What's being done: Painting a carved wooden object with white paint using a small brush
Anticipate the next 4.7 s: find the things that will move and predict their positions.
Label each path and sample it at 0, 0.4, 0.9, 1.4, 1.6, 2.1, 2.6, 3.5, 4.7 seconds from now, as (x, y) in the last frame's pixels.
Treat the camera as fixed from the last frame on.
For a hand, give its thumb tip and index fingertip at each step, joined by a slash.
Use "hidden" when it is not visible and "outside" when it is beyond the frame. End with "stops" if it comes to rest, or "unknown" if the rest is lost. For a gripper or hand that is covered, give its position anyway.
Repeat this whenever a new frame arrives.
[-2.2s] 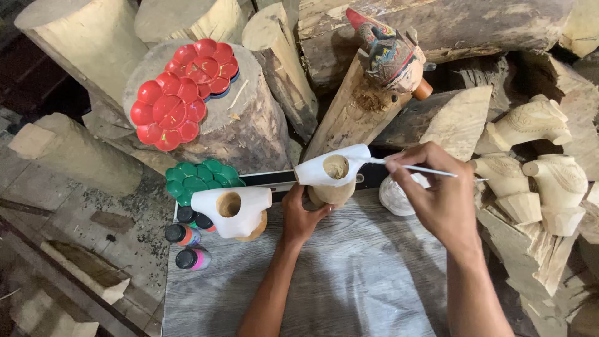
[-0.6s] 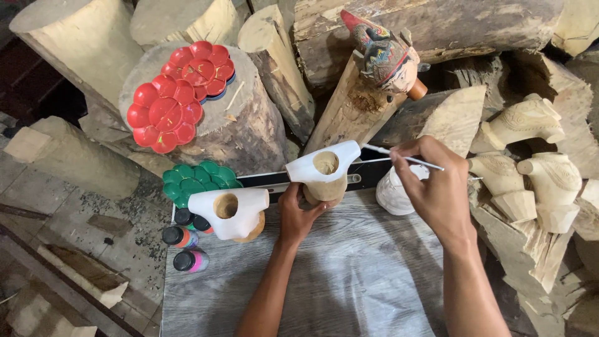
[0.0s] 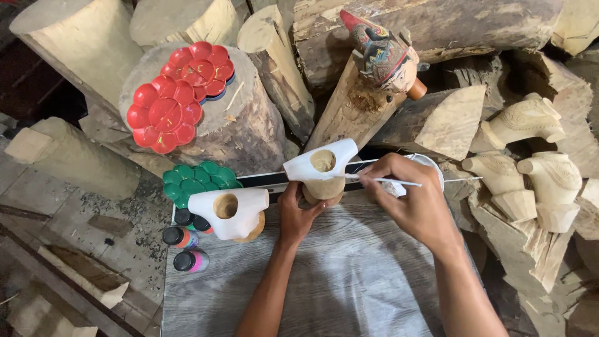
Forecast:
small white paintbrush: (379, 180) (378, 190) (375, 187) (380, 178) (386, 165) (391, 161) (391, 158) (393, 158) (330, 203)
right hand: (365, 182)/(369, 181) (357, 194)/(360, 191) (361, 187)/(366, 189) (368, 178)/(373, 178) (377, 165)/(382, 167) (380, 159)/(384, 160) (382, 156)/(387, 157) (386, 154)/(388, 159) (319, 200)/(323, 203)

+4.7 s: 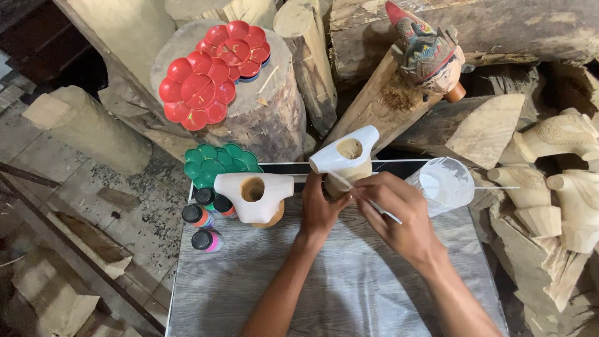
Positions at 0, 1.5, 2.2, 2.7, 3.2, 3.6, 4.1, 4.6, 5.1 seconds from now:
carved wooden puppet torso with white shoulders: (346, 159) (345, 161) (344, 160) (344, 163) (354, 165) (360, 170) (364, 172) (362, 171) (358, 168)
small white paintbrush: (365, 198) (411, 186) (407, 180) (399, 189) (383, 198) (399, 196) (410, 183) (419, 192) (395, 196)
left hand: (355, 187)/(330, 160) (357, 192)/(328, 168) (356, 192)/(330, 169) (356, 192)/(328, 171) (361, 197)/(334, 161) (364, 199)/(339, 168) (362, 200)/(342, 170) (363, 198)/(340, 165) (362, 199)/(338, 164)
right hand: (354, 194)/(357, 198) (388, 179)/(395, 183) (390, 176)/(396, 178) (387, 184)/(391, 193) (370, 193)/(371, 198) (379, 190)/(383, 197) (396, 176)/(400, 180) (391, 185)/(398, 187) (377, 192)/(381, 195)

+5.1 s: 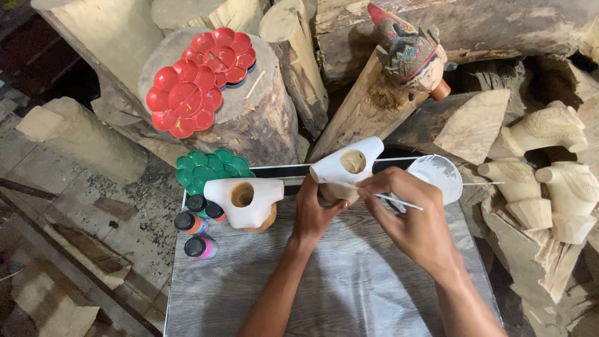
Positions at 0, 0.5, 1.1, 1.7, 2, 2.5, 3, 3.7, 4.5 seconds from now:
carved wooden puppet torso with white shoulders: (346, 168) (346, 168) (339, 164) (334, 163) (334, 165) (340, 168) (341, 168) (349, 173) (333, 164)
small white paintbrush: (379, 195) (377, 194) (403, 178) (401, 169) (402, 167) (415, 164) (429, 156) (428, 157) (452, 172)
right hand: (362, 192)/(365, 194) (361, 192)/(361, 195) (392, 175)/(396, 177) (386, 167)/(392, 168) (389, 163)/(396, 164) (404, 156)/(407, 162) (418, 149)/(425, 158) (420, 154)/(425, 158) (436, 184)/(433, 182)

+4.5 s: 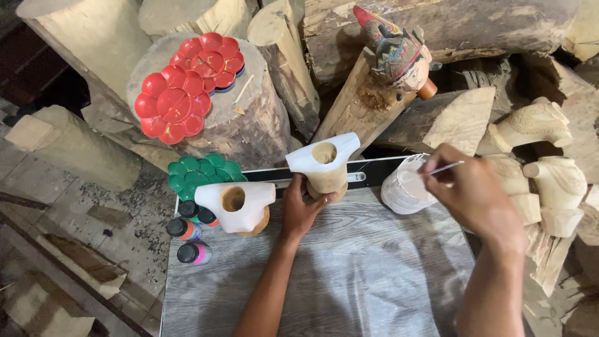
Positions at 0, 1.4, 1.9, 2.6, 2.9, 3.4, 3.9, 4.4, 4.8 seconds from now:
small white paintbrush: (440, 169) (441, 154) (432, 160) (403, 186) (348, 202) (338, 200) stops
left hand: (335, 195)/(315, 176) (328, 191)/(307, 166) stops
right hand: (425, 182)/(422, 180) (427, 148)/(443, 146) (419, 164)/(418, 166) (392, 185)/(405, 190) (338, 203)/(349, 210) (328, 201)/(338, 208) (327, 197)/(337, 205) (324, 199)/(333, 207) (323, 199)/(332, 206)

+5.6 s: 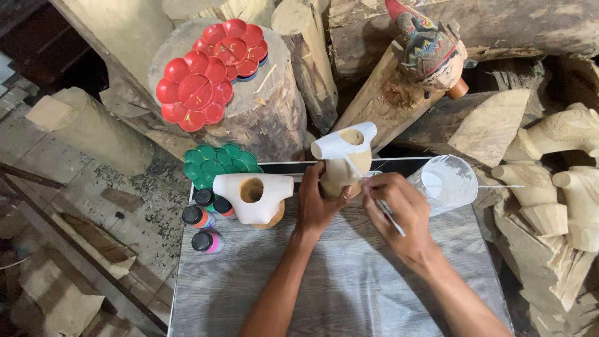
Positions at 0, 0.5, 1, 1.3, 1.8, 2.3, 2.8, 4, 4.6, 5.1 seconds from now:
small white paintbrush: (375, 197) (395, 188) (383, 196) (370, 198) (399, 190) (400, 190) (364, 198) (398, 196) (395, 195) (406, 182)
right hand: (362, 191)/(371, 201) (383, 179)/(392, 193) (371, 191)/(379, 201) (357, 191)/(366, 203) (382, 179)/(392, 189) (382, 179)/(393, 188) (350, 196)/(359, 205) (380, 182)/(391, 192) (379, 182)/(387, 193) (391, 172)/(401, 184)

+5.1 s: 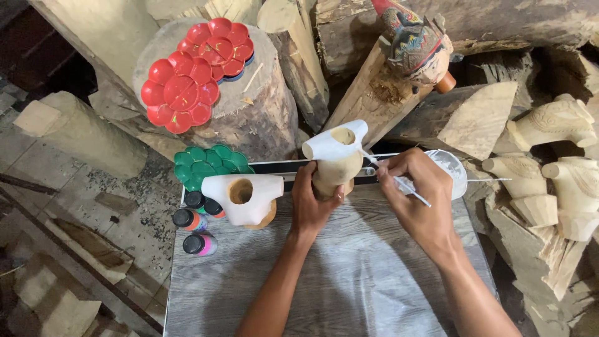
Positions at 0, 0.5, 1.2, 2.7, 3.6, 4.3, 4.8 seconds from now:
small white paintbrush: (395, 178) (398, 175) (394, 176) (373, 196) (387, 193) (396, 174) (400, 172)
right hand: (380, 168)/(390, 179) (388, 167)/(396, 177) (382, 168)/(390, 180) (361, 190)/(365, 199) (368, 181)/(379, 192) (386, 167)/(396, 178) (388, 165)/(398, 174)

